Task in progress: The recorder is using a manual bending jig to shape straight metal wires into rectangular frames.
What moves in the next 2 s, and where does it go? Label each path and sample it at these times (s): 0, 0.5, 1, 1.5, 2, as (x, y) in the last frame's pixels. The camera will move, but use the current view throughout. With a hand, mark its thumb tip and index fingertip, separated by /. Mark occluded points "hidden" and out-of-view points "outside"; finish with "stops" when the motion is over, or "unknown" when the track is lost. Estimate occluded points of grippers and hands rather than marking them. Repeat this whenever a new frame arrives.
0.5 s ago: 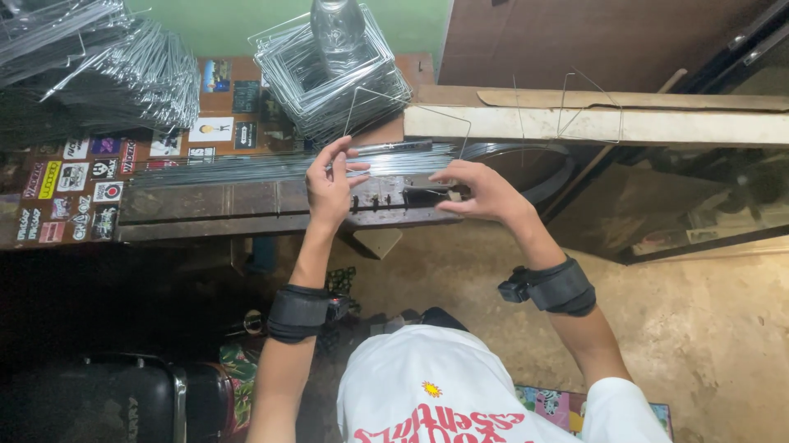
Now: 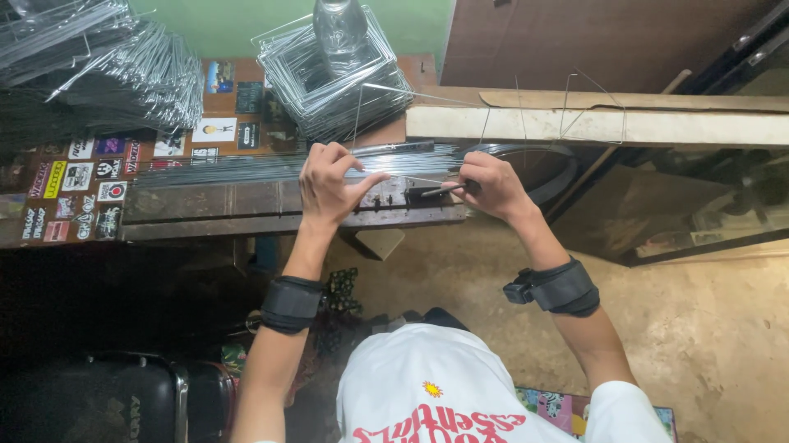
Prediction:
partly bent metal wire: (419, 96) (418, 80) (414, 81) (417, 92) (417, 115)
left hand: (386, 176)/(358, 172) (393, 172)/(359, 176) (391, 173)/(357, 177) (385, 173)/(357, 171) (356, 165)/(356, 156)
right hand: (447, 184)/(467, 183) (444, 181)/(473, 181) (440, 182)/(470, 183) (438, 184)/(464, 184) (434, 185)/(445, 175)

